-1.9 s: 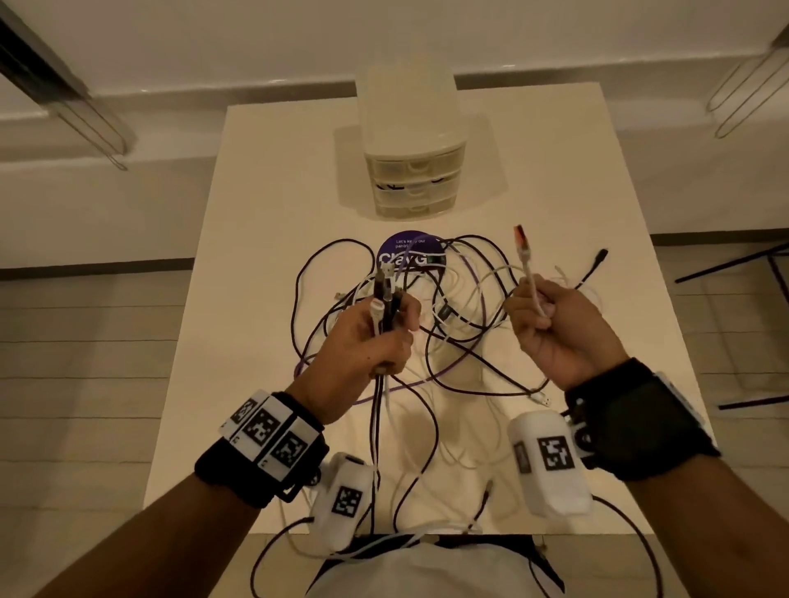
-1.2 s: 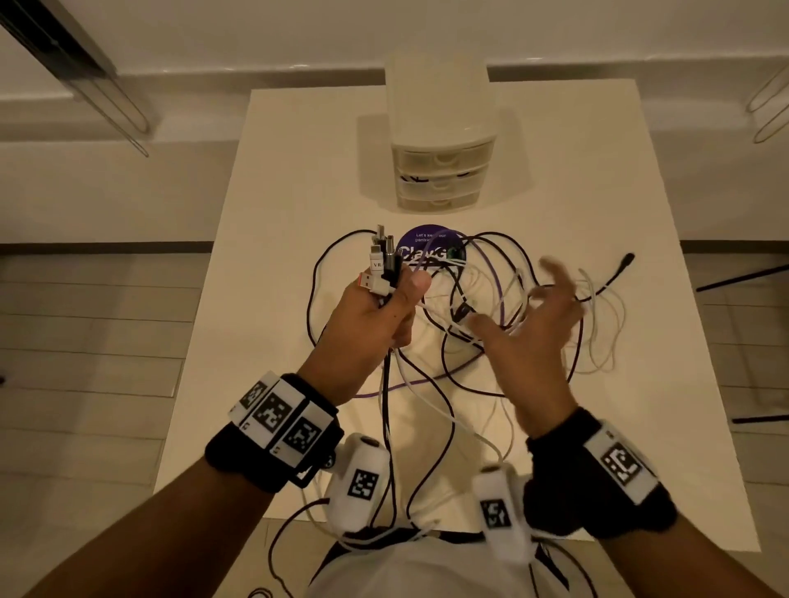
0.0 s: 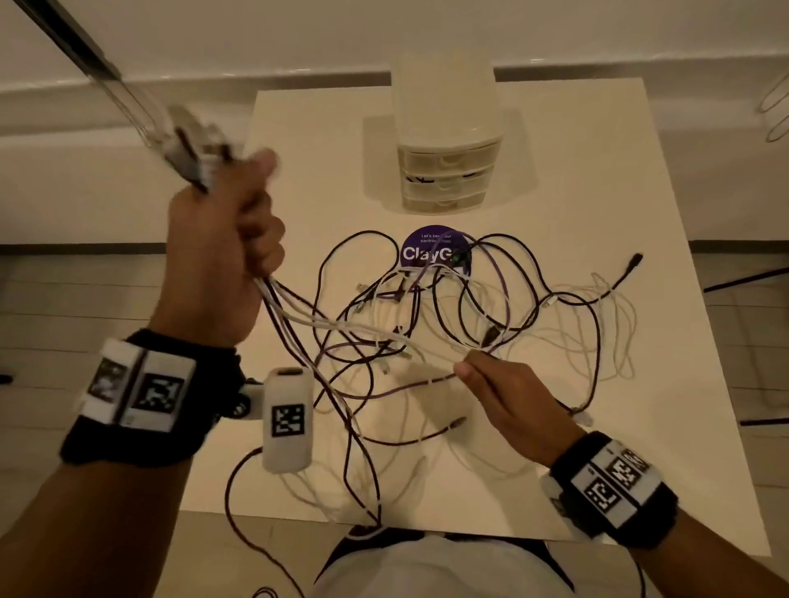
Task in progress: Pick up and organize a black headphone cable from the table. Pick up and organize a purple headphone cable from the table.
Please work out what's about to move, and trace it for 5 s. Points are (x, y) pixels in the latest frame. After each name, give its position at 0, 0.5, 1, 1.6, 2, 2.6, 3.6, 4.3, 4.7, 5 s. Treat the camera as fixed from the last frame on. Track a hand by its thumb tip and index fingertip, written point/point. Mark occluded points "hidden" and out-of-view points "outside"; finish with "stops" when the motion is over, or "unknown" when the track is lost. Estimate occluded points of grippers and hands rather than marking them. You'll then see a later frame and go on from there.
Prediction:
bundle of black and white cables: (234, 234) (275, 252) (291, 293) (345, 272) (380, 294) (229, 253) (312, 321) (289, 338) (274, 357) (306, 349)
white charging cable with orange plug: (370, 333) (398, 273) (432, 239) (418, 304) (414, 338) (282, 329) (390, 453) (334, 468) (314, 489) (333, 475)
long black charging cable: (419, 308) (419, 308) (419, 308) (419, 308) (419, 308) (419, 308) (419, 308) (419, 308) (388, 346) (344, 375)
left hand: (280, 158)/(257, 195) (332, 199)/(313, 229) (345, 268)/(313, 297) (409, 248)/(374, 307) (435, 261)/(427, 323) (267, 197)/(250, 237) (352, 274)/(329, 312) (341, 308)/(307, 343) (323, 327)/(286, 353) (348, 335)/(342, 342)
right hand: (457, 366)/(474, 390) (476, 324)/(486, 350) (529, 244)/(521, 269) (471, 293)/(492, 323) (454, 249)/(461, 283) (461, 356)/(492, 386) (383, 463)/(381, 466) (381, 366)/(360, 344) (405, 347)/(393, 330) (367, 369)/(370, 354)

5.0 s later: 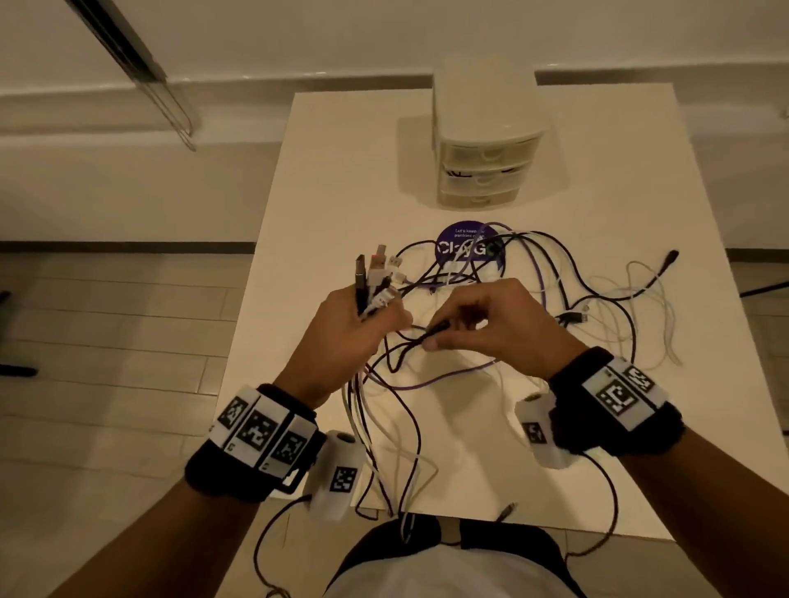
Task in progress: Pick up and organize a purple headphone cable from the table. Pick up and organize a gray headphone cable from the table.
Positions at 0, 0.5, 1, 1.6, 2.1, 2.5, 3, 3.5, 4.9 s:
bundle of black and white cables: (367, 323) (406, 318) (419, 319) (213, 195) (399, 319) (246, 240) (318, 248) (406, 274) (268, 198)
long black charging cable: (432, 330) (481, 300) (502, 324) (430, 291) (481, 307) (442, 184) (475, 211) (533, 223) (436, 295)
left hand: (409, 309)/(401, 318) (429, 312)/(436, 309) (449, 309)/(441, 316) (235, 122)/(220, 181) (449, 302)/(426, 339) (288, 184)/(271, 224) (374, 203)/(356, 228) (443, 237)/(453, 260) (313, 120)/(286, 168)
right hand: (425, 344)/(426, 331) (454, 296)/(450, 290) (444, 288)/(444, 280) (444, 339)/(445, 362) (447, 302)/(436, 306) (512, 275)/(503, 301) (512, 278)/(529, 308) (467, 301)/(468, 336) (476, 336)/(479, 361)

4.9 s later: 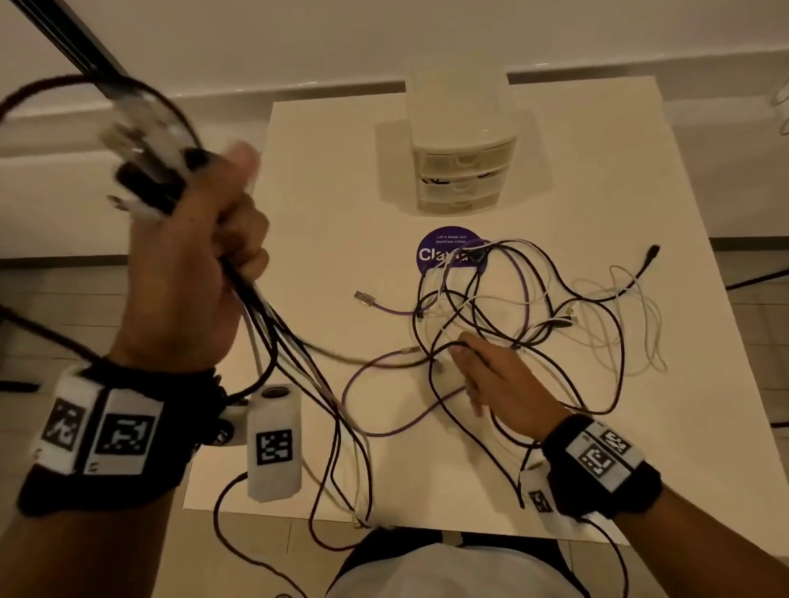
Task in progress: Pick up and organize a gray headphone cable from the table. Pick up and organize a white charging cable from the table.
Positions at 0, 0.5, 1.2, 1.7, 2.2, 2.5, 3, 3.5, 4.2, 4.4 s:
bundle of black and white cables: (203, 234) (352, 320) (385, 348) (151, 273) (377, 326) (283, 273) (357, 293) (275, 257) (400, 371) (404, 382)
long black charging cable: (333, 355) (361, 305) (357, 335) (252, 228) (358, 256) (268, 229) (335, 231) (263, 220) (418, 346) (423, 379)
left hand: (246, 152)/(221, 203) (418, 286)/(390, 330) (443, 315)/(416, 369) (138, 165)/(158, 227) (426, 289)/(426, 296) (308, 206)/(325, 244) (407, 245)/(398, 257) (315, 200)/(315, 231) (457, 367)/(430, 395) (453, 390)/(452, 388)
right hand: (449, 350)/(451, 377) (438, 324)/(427, 312) (425, 346)/(426, 353) (514, 322)/(515, 354) (425, 322)/(413, 319) (457, 344)/(452, 357) (425, 323)/(426, 340) (428, 318)/(430, 342) (489, 264)/(438, 271) (416, 382)/(417, 346)

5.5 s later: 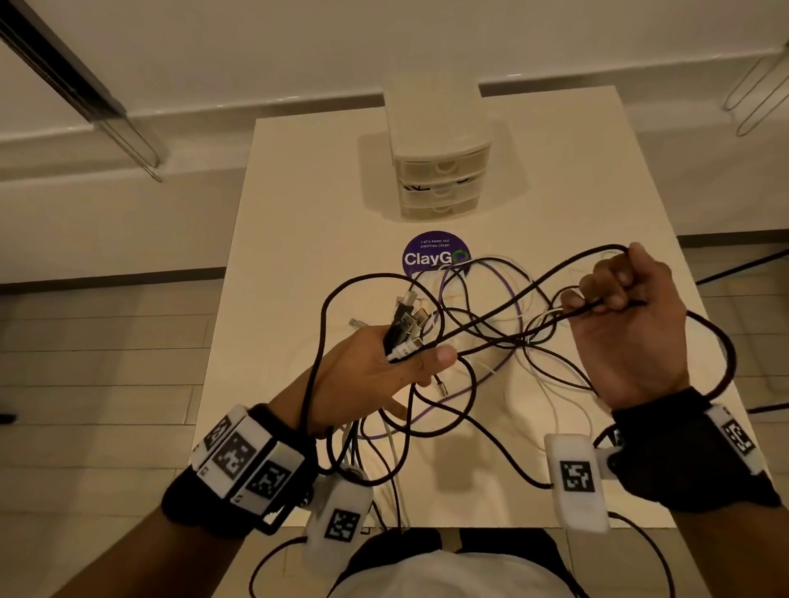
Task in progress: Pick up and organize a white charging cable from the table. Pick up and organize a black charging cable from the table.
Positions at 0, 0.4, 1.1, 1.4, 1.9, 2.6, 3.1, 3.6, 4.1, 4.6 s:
bundle of black and white cables: (388, 358) (370, 343) (412, 385) (415, 396) (353, 354) (336, 339) (346, 345) (366, 345) (358, 341) (326, 327)
long black charging cable: (475, 339) (471, 337) (430, 379) (430, 381) (454, 396) (453, 388) (479, 386) (452, 379) (469, 402) (431, 419)
left hand: (448, 349)/(439, 369) (414, 308)/(416, 336) (448, 383)/(432, 375) (442, 403)/(439, 381) (397, 325)/(368, 353) (365, 304)/(387, 307) (380, 319)/(393, 338) (404, 327)/(415, 353) (393, 316)/(405, 341) (375, 305)/(317, 325)
right hand: (632, 249)/(632, 285) (649, 258)/(644, 294) (452, 318)/(422, 287) (438, 320)/(415, 335) (504, 328)/(510, 345) (544, 360)/(530, 367) (579, 342)/(547, 321) (448, 303)/(471, 288) (524, 344)/(543, 347) (438, 365)/(430, 336)

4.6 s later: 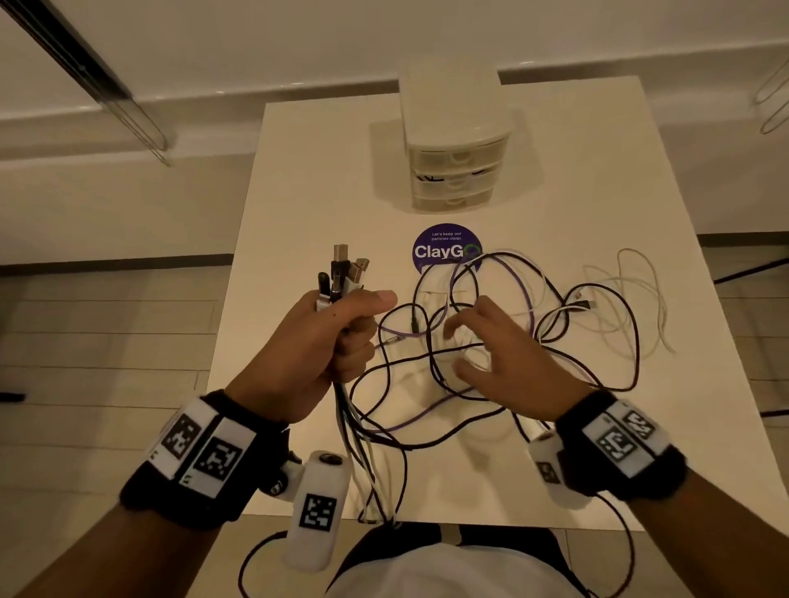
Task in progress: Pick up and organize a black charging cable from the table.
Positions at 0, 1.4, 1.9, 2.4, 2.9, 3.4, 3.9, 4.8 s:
bundle of black and white cables: (338, 321) (313, 361) (341, 346) (354, 335) (337, 334) (361, 282) (329, 217) (309, 256)
long black charging cable: (444, 419) (403, 517) (422, 477) (420, 503) (421, 498) (448, 478) (470, 452) hidden
black braided cable with silver plug: (518, 333) (518, 333) (518, 333) (518, 333) (491, 327) (480, 305) (430, 283) (415, 225)
left hand: (388, 300)/(328, 319) (369, 336)/(315, 357) (404, 328)/(345, 342) (404, 316)/(360, 333) (394, 310)/(342, 329) (418, 254)/(377, 271) (348, 139)/(356, 169) (384, 209)/(350, 264)
right hand: (448, 362)/(442, 332) (442, 507)/(435, 496) (444, 449)/(437, 408) (471, 469)/(457, 449) (438, 349)/(432, 344) (407, 275)/(403, 265) (428, 308)/(429, 319) (432, 262)/(427, 272)

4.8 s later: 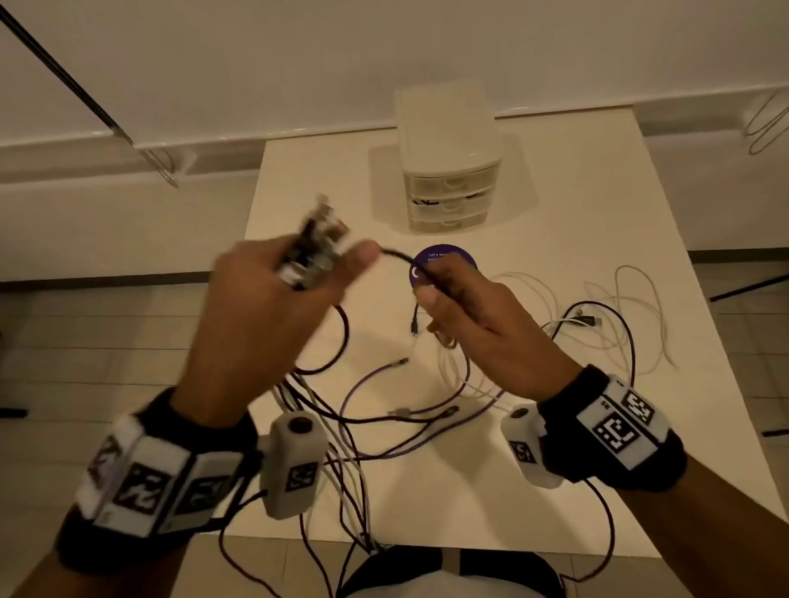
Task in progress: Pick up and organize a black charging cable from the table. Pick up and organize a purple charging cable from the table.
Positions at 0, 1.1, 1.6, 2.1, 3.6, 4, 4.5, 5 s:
bundle of black and white cables: (300, 290) (302, 282) (312, 338) (323, 406) (325, 475) (234, 356) (369, 366) (191, 310)
black braided cable with silver plug: (401, 259) (341, 316) (254, 246) (384, 459) (371, 562) (317, 538) outside (427, 519)
purple charging cable: (450, 425) (450, 425) (450, 425) hidden (427, 433) (408, 413) (433, 451) (405, 382)
left hand: (370, 246)/(339, 295) (346, 217)/(358, 237) unknown
right hand: (420, 291)/(416, 300) (395, 319)/(406, 357) (459, 320)/(458, 323) (481, 283)/(442, 291) (403, 366)/(393, 351) (400, 321)/(396, 311) (398, 324)/(405, 289) (435, 393)/(426, 399)

